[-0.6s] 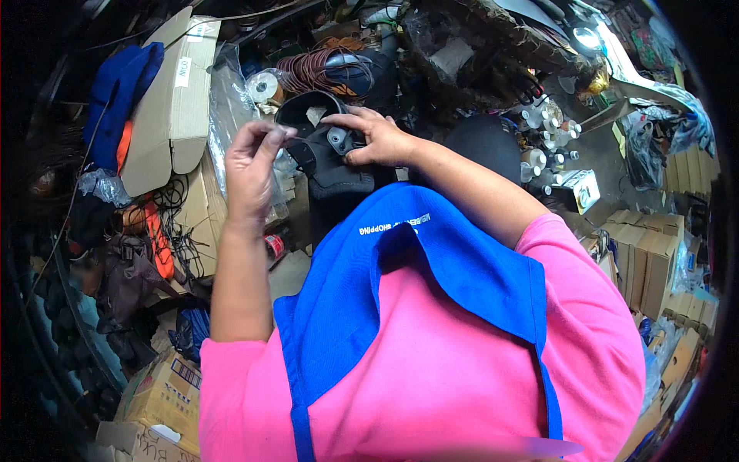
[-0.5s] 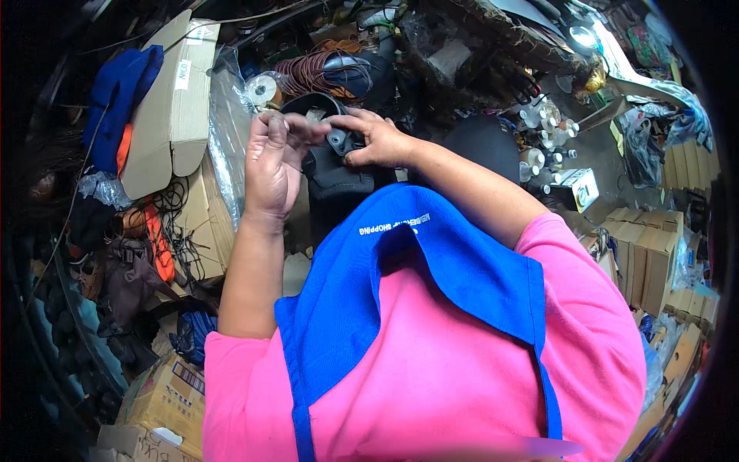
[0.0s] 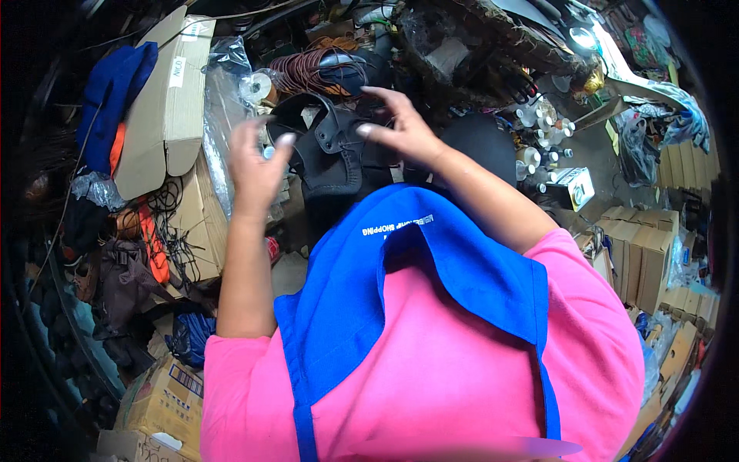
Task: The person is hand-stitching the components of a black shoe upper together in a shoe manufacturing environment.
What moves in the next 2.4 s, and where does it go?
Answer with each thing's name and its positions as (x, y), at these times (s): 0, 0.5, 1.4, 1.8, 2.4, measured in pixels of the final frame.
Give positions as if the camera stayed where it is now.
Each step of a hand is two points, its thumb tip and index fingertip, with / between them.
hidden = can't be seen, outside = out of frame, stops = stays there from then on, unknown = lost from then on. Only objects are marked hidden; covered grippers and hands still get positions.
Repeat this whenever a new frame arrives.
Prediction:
sewing needle with thread: hidden (371, 122) (348, 145) (350, 144) hidden
left hand: (285, 138)/(265, 121) (327, 145)/(321, 139) (326, 147)/(309, 151) (326, 147)/(322, 143) (314, 159)/(335, 135)
right hand: (359, 141)/(358, 99) (391, 113)/(394, 107) (365, 149)/(358, 141) (374, 148)/(362, 142) (355, 151)/(357, 141)

